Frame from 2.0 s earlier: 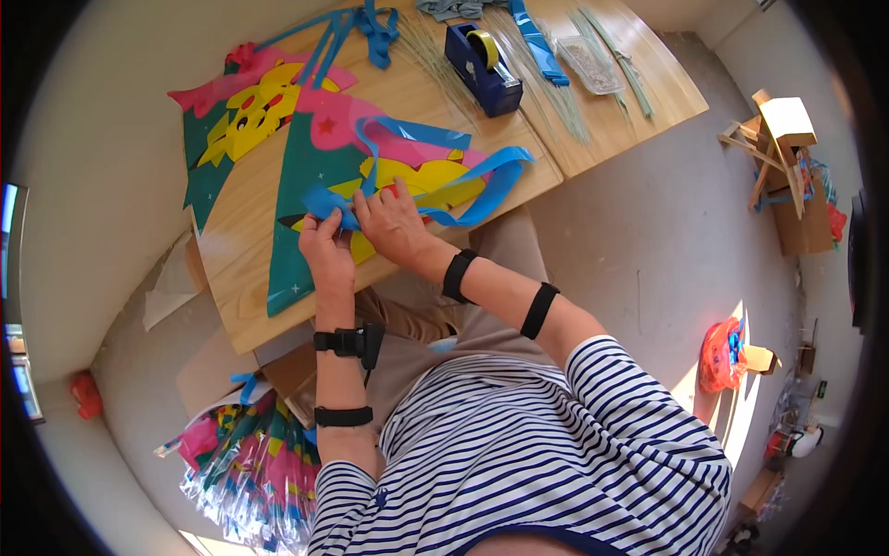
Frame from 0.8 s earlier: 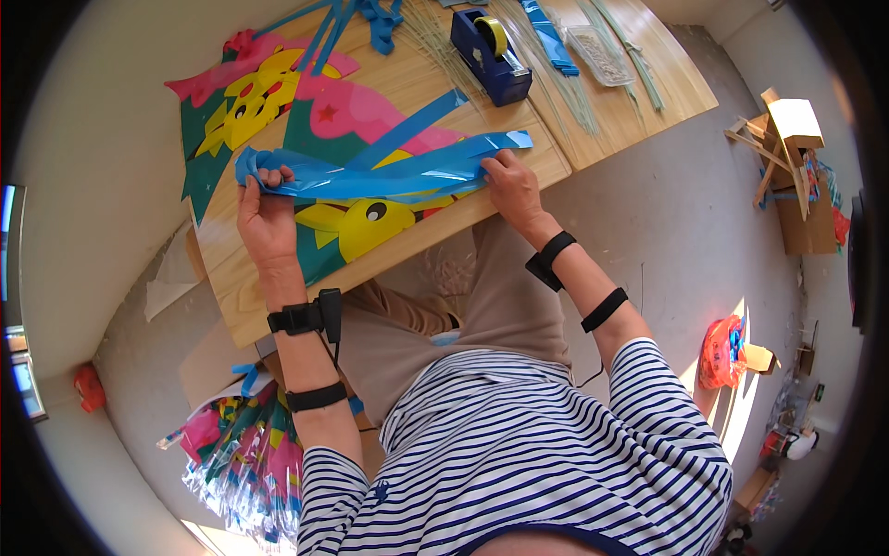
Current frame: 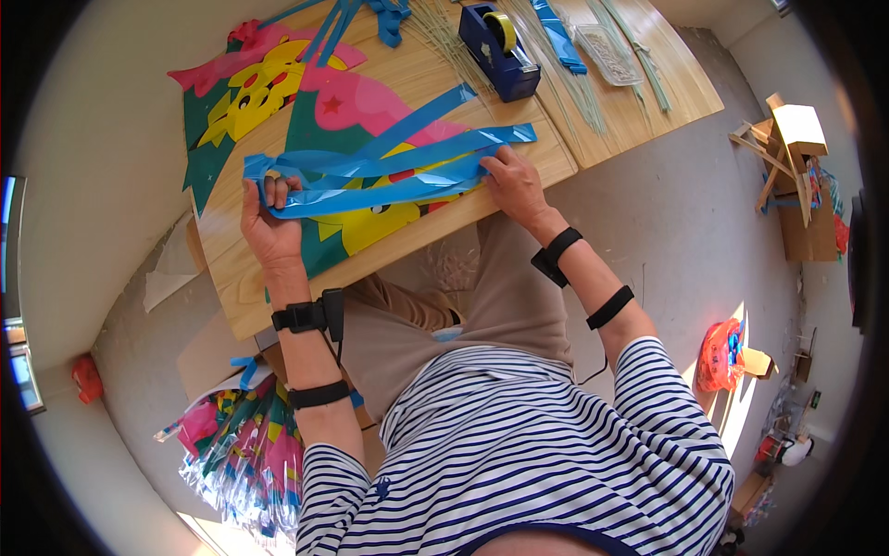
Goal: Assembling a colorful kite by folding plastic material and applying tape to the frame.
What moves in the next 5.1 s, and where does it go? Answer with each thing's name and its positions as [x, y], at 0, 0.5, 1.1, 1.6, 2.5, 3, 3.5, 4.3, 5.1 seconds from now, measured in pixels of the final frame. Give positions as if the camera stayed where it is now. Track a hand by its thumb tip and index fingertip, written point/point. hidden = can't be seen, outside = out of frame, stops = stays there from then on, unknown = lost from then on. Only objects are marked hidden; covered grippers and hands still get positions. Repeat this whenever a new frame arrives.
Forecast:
long blue plastic ribbon: [382, 183] [380, 192] [339, 205] [333, 237] [350, 227] [345, 233] [354, 237] [369, 227] [381, 222]
left hand: [244, 179]/[257, 183] [244, 192]/[257, 205] [196, 245]/[204, 227] [173, 352]/[179, 354] [273, 263]/[260, 273] [262, 281]/[252, 284] [280, 288]/[269, 291] [279, 287]/[266, 290] [281, 280]/[269, 284]
right hand: [486, 178]/[485, 169] [487, 175]/[482, 169] [495, 176]/[484, 163] [491, 175]/[479, 161] [494, 175]/[486, 161] [494, 174]/[486, 161] [498, 175]/[485, 160] [479, 171]/[480, 158] [450, 209]/[462, 162]

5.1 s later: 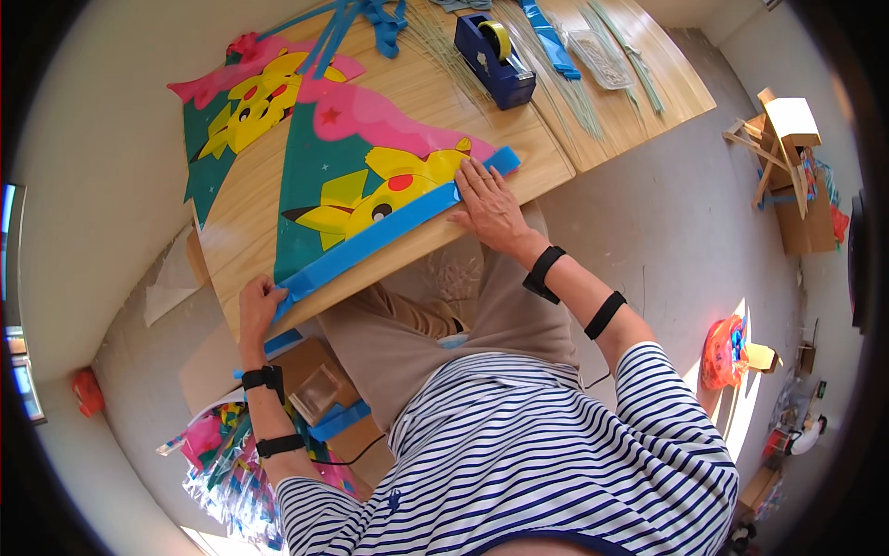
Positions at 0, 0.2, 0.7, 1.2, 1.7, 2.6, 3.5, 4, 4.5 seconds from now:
left hand: [283, 292]/[272, 296] [284, 293]/[271, 298] [284, 289]/[274, 294] [281, 292]/[271, 297] [286, 294]/[274, 302] [284, 288]/[272, 301] [293, 277]/[286, 270] [352, 285]/[340, 276] [358, 285]/[347, 284]
right hand: [450, 217]/[461, 170] [448, 216]/[456, 169] [449, 221]/[441, 178] [451, 220]/[440, 181] unknown

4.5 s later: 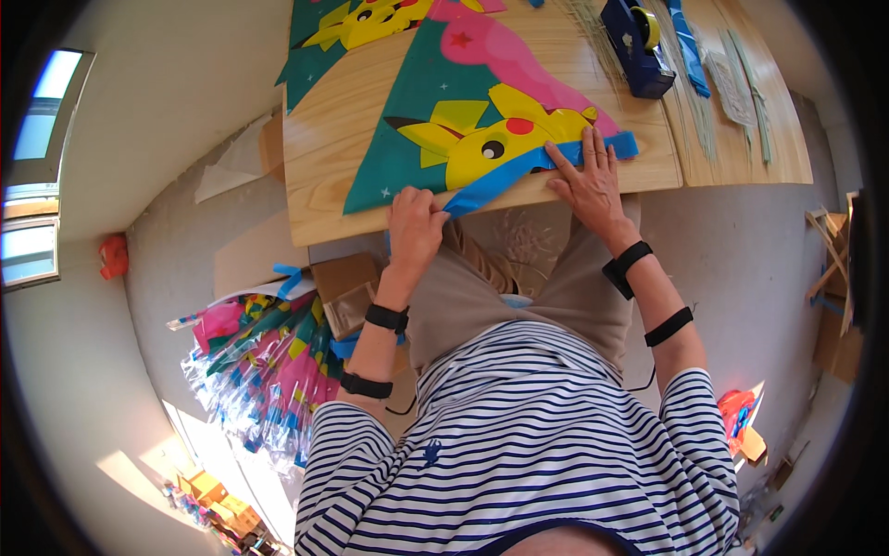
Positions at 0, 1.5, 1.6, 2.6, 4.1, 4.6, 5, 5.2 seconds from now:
long blue plastic ribbon: [500, 177] [488, 168] [489, 169] [494, 168] [482, 168] stops
left hand: [442, 213]/[432, 208] [413, 185]/[398, 184] [413, 185]/[398, 185] [411, 185]/[396, 185] [445, 208]/[448, 180] [440, 202]/[440, 180] [376, 172]/[360, 171] [376, 173]/[363, 171]

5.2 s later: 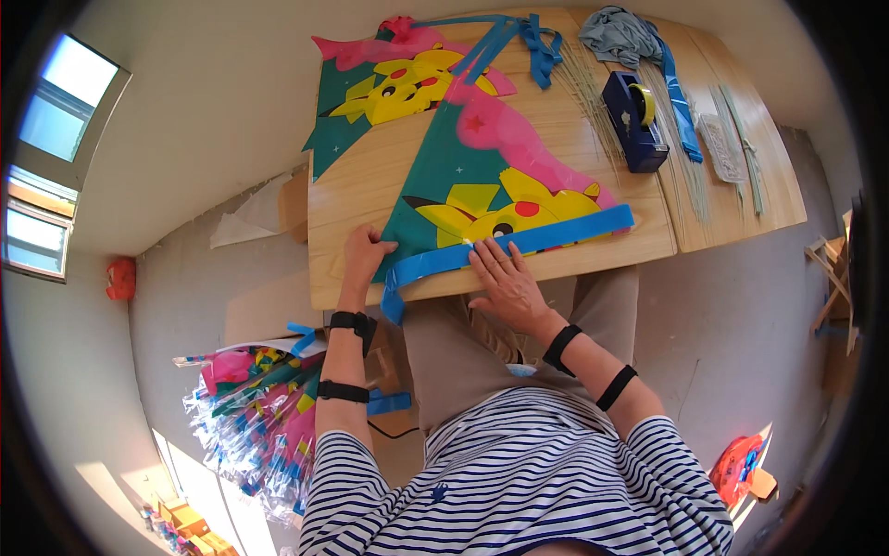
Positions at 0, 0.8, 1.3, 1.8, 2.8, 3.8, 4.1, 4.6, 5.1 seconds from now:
long blue plastic ribbon: [486, 247] [491, 246] [494, 245] [492, 246] [458, 254] [572, 237] [567, 252] [555, 250] [551, 247]
left hand: [393, 246]/[381, 243] [390, 242]/[381, 244] [378, 237]/[368, 240] [414, 263]/[402, 266] [336, 276]/[329, 274] [561, 193]/[569, 173] [459, 257]/[456, 244] [461, 261]/[462, 254] [459, 258]/[460, 253]

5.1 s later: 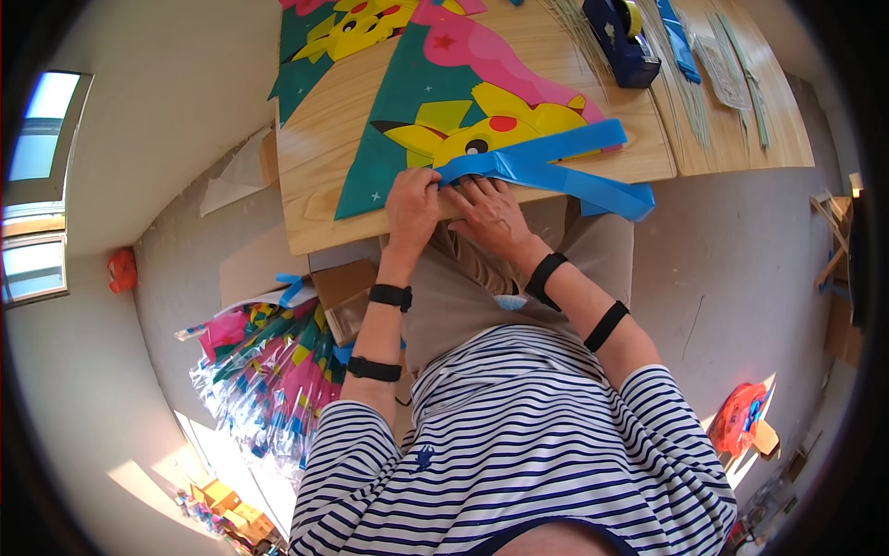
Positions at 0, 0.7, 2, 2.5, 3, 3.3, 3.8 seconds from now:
long blue plastic ribbon: [535, 167] [535, 164] [554, 138] [546, 146] [533, 151] [514, 148] [518, 156]
right hand: [456, 225]/[446, 187] [454, 215]/[455, 170] [653, 94]/[652, 99] [659, 105]/[665, 120] [615, 92]/[617, 92] [515, 147]/[514, 135] [527, 159]/[517, 142]

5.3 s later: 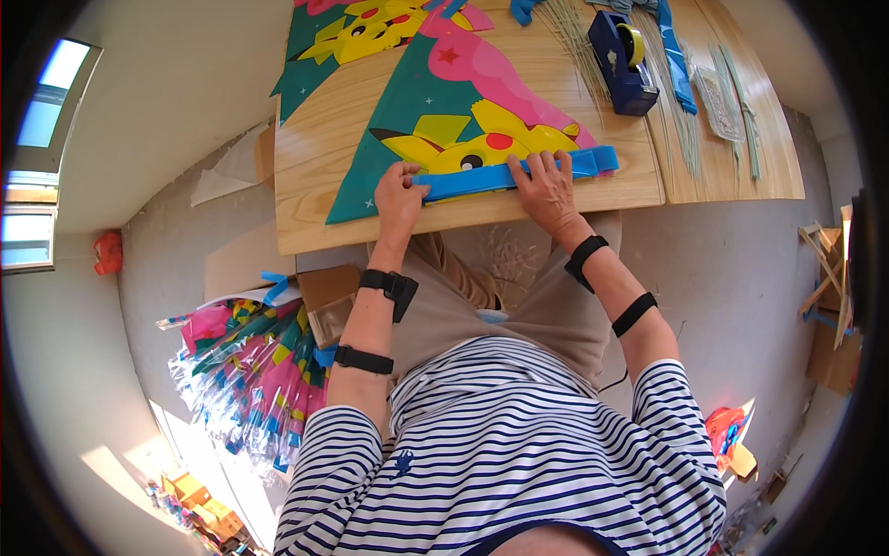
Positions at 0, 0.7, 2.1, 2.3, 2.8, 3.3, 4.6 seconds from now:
left hand: [428, 188]/[416, 170] [423, 187]/[415, 171] [422, 186]/[415, 171] [422, 187]/[414, 171] [423, 187]/[418, 171] [434, 194]/[440, 183] [421, 198]/[429, 194]
right hand: [524, 176]/[515, 157] [576, 160]/[581, 137] [593, 151]/[587, 145] [589, 156]/[585, 147] [588, 156]/[579, 146] [576, 173]/[575, 166] [569, 183]/[573, 166]

